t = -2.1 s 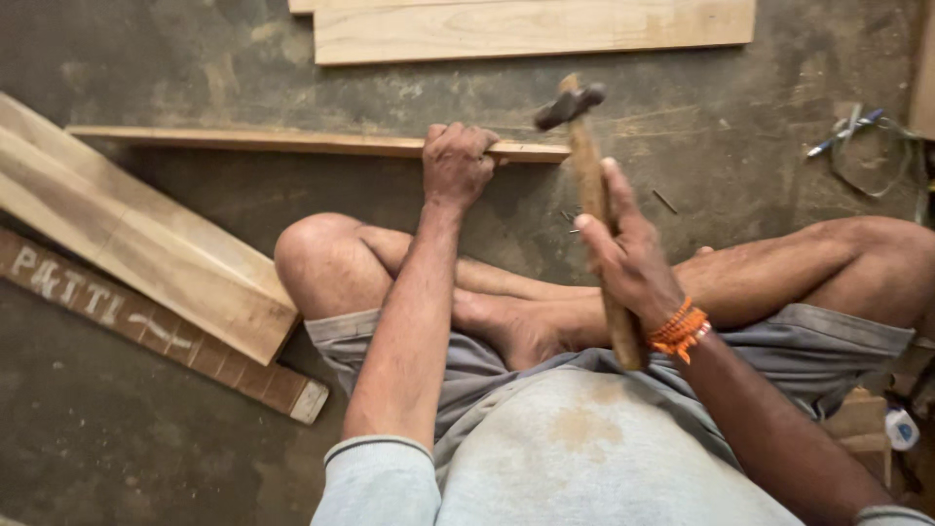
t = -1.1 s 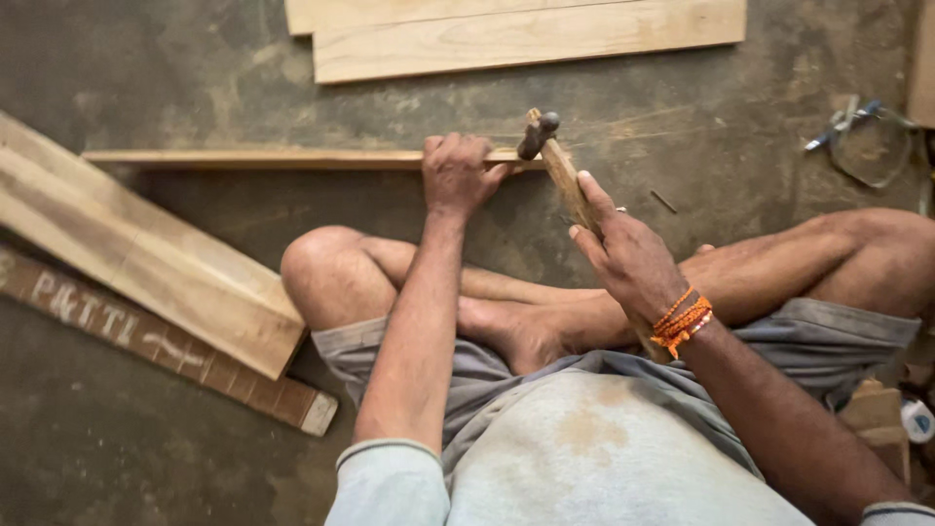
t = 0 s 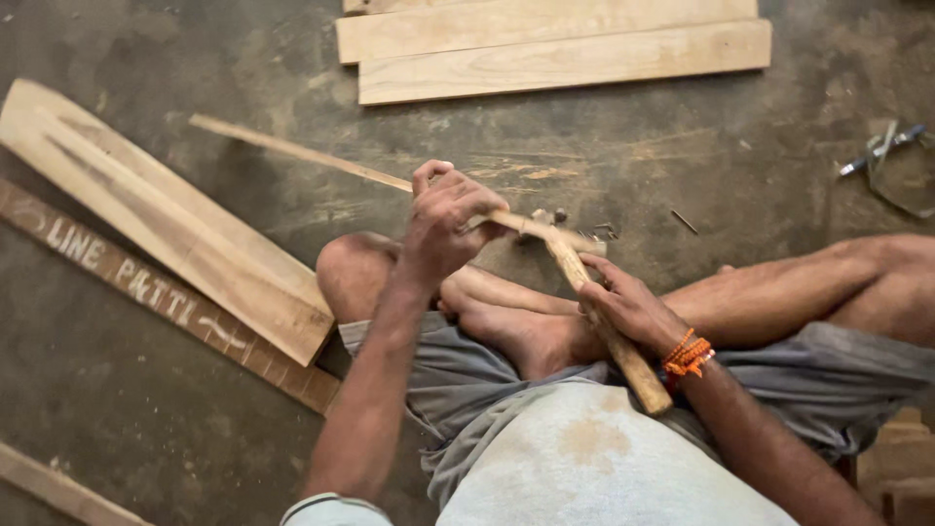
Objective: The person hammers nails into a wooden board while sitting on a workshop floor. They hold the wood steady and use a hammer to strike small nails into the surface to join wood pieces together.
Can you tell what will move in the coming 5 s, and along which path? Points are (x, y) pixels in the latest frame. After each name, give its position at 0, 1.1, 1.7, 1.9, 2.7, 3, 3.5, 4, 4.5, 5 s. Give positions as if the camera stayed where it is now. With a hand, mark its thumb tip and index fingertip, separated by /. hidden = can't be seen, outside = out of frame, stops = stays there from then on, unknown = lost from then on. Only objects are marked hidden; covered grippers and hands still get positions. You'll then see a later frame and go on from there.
ball-peen hammer with wooden handle: (599, 307) (587, 252) (587, 252) (587, 252) (610, 252) (617, 290) (638, 332) (635, 341) (631, 333) (631, 333)
light wooden plank: (397, 183) (359, 272) (97, 448) (4, 374) (136, 258) (241, 266) stops
light wooden plank: (564, 61) (564, 61) (564, 61) (564, 61) (564, 61) (564, 61) (564, 61) (627, 58) (657, 86) (688, 97)
left hand: (510, 225)/(501, 211) (451, 268)/(430, 216) (369, 273)/(348, 242) (256, 270)/(252, 252) (246, 254)/(217, 258) (331, 186)/(305, 177) (430, 128)/(389, 113) (417, 125)/(374, 111) (456, 156)/(412, 111) (462, 176)/(434, 114)
right hand: (583, 289)/(582, 267) (557, 273)/(525, 263) (520, 286)/(497, 250) (571, 253)/(557, 215) (613, 271)/(618, 232) (609, 300)/(605, 250) (618, 319)/(619, 279) (609, 321)/(610, 284) (638, 287)/(639, 272) (684, 260)/(695, 260)

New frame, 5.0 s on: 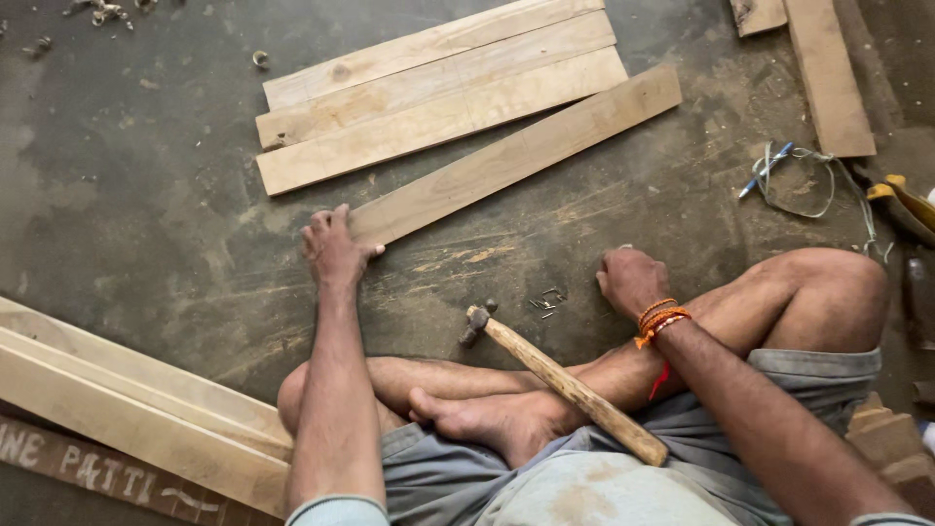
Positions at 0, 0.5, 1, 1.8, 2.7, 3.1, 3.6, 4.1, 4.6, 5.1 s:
light wooden plank: (508, 161) (594, 167) (648, 204) (551, 204) (496, 223) stops
left hand: (384, 252)/(344, 204) (396, 243)/(388, 238) (452, 273)/(444, 268) (451, 264)/(440, 256) stops
right hand: (600, 277)/(610, 274) (606, 261)/(609, 260) (612, 245)/(615, 237) (515, 258)/(516, 247) (448, 242)/(452, 238) stops

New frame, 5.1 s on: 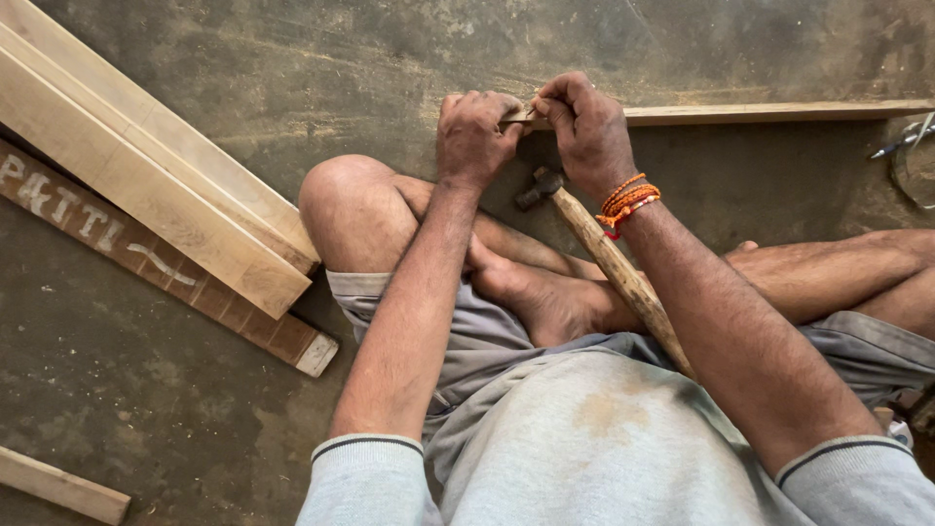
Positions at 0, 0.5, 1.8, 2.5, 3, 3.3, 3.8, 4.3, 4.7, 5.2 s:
ball-peen hammer with wooden handle: (618, 269) (618, 269) (631, 238) (608, 209) (623, 230) (601, 278) stops
light wooden plank: (697, 114) (694, 115) (707, 117) (708, 120) (712, 120) (710, 115) (715, 117) (724, 119) (720, 123) (688, 129)
long metal nail: (530, 110) (530, 110) hidden hidden hidden hidden (518, 123) (531, 119) (657, 160) (808, 210)
left hand: (520, 125)/(515, 108) (529, 124)/(516, 103) (521, 123)/(516, 118) (521, 125)/(513, 122) (515, 126)/(511, 120) (517, 123)/(510, 116) (524, 141)/(505, 119) (524, 130)/(512, 122) (520, 131)/(509, 122) (484, 146)/(474, 131)
right hand: (540, 101)/(548, 99) (541, 101)/(548, 97) (601, 239)/(622, 190) (579, 195)/(594, 115) (592, 207)/(617, 127) (573, 248)/(562, 211) (546, 171)/(558, 117) (545, 120)/(545, 115) (525, 132)/(518, 124) (837, 197)/(833, 193)

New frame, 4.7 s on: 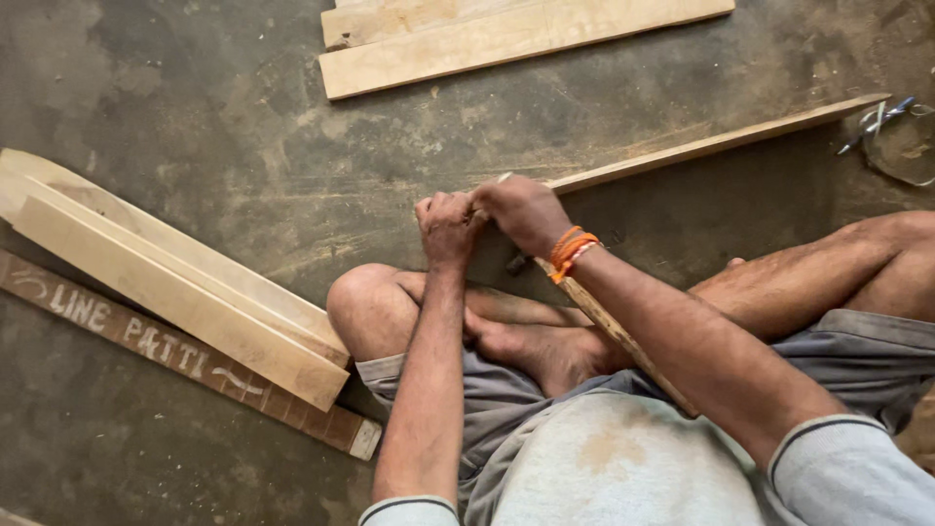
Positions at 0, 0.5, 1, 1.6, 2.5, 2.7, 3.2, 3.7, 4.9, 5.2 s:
light wooden plank: (660, 158) (643, 166) (614, 176) (495, 196) (461, 192) (461, 192) (461, 191) (459, 194) (453, 199) (448, 198)
long metal nail: (605, 203) (772, 216) hidden hidden (488, 178) stops
left hand: (489, 203)/(478, 197) (465, 220)/(454, 210) (571, 200)/(572, 170) (464, 205)/(463, 188) (475, 192)/(463, 180) (476, 191)/(464, 179) (477, 190)/(465, 180) (487, 187)/(482, 178) stops
right hand: (487, 204)/(481, 199) (793, 198)/(790, 195) (752, 230)/(757, 209) (662, 223)/(662, 212) (493, 171)/(494, 164) (493, 170)/(494, 164) (493, 170)/(494, 164) (495, 173)/(493, 168) (524, 290)/(537, 251) (554, 311)/(553, 284)

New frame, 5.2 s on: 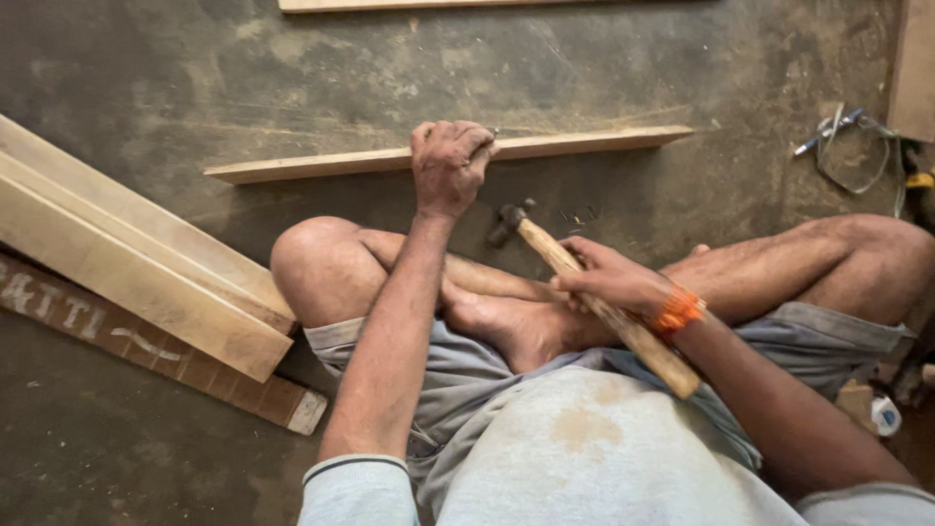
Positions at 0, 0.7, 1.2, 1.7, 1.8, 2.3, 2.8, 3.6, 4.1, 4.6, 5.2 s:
ball-peen hammer with wooden handle: (596, 297) (591, 205) (580, 192) (591, 278) (586, 289) (593, 280) stops
light wooden plank: (450, 153) (455, 157) (456, 153) (459, 157) (462, 153) (472, 155) (475, 153) (476, 153) (432, 162) (456, 164) (384, 145)
long metal nail: (494, 133) (494, 138) (493, 135) (492, 141) (492, 142) (495, 146) (500, 140) (534, 101) hidden hidden hidden
left hand: (495, 145)/(488, 140) (494, 145)/(487, 141) (494, 149)/(488, 145) (492, 149)/(485, 144) (497, 153)/(486, 141) (479, 160)/(471, 144) (478, 155)/(471, 146) (473, 157)/(468, 147) (443, 169)/(426, 156) (570, 161)/(573, 143) (518, 168)/(518, 152)
right hand: (554, 284)/(549, 257) (555, 197)/(569, 123) (555, 201)/(580, 123) (555, 251)/(554, 208) (551, 255)/(542, 228) (504, 155)/(508, 121) (503, 133)/(508, 130) (558, 90)/(556, 93) (714, 173)/(721, 166) (695, 175)/(696, 172) (615, 167)/(614, 160)

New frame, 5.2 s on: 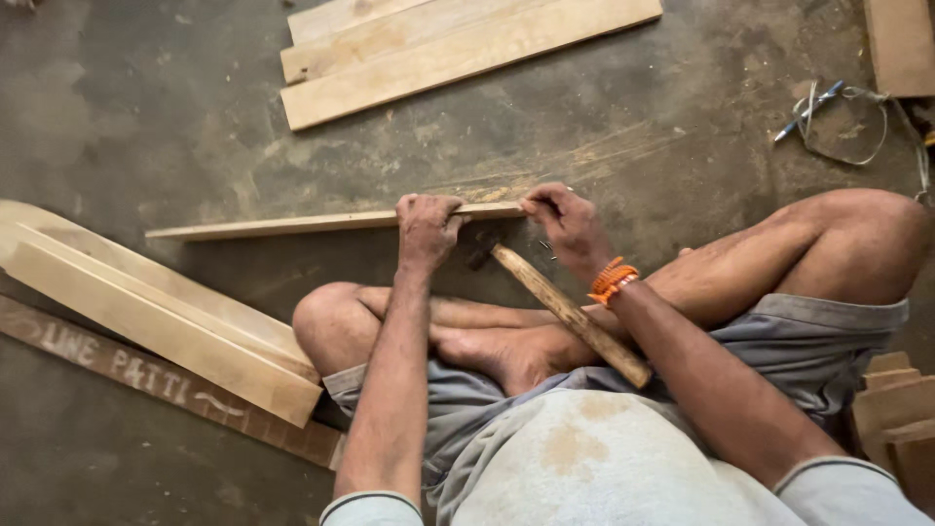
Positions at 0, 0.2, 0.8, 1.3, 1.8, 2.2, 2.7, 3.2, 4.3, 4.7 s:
ball-peen hammer with wooden handle: (564, 310) (564, 310) (564, 310) (564, 310) (564, 310) (564, 310) (554, 304) (550, 270) (543, 259) (574, 306)
light wooden plank: (339, 221) (318, 222) (308, 220) (308, 219) (307, 219) (303, 224) (309, 221) (307, 220) (313, 220) (316, 221)
right hand: (531, 203)/(531, 197) (491, 195)/(493, 190) (479, 194)/(482, 189) (480, 191)/(481, 189) (476, 194)/(479, 190) (474, 200)/(475, 195) (509, 301)/(519, 277) (528, 287)/(536, 217) (519, 264)/(519, 199) (546, 303)/(545, 245)

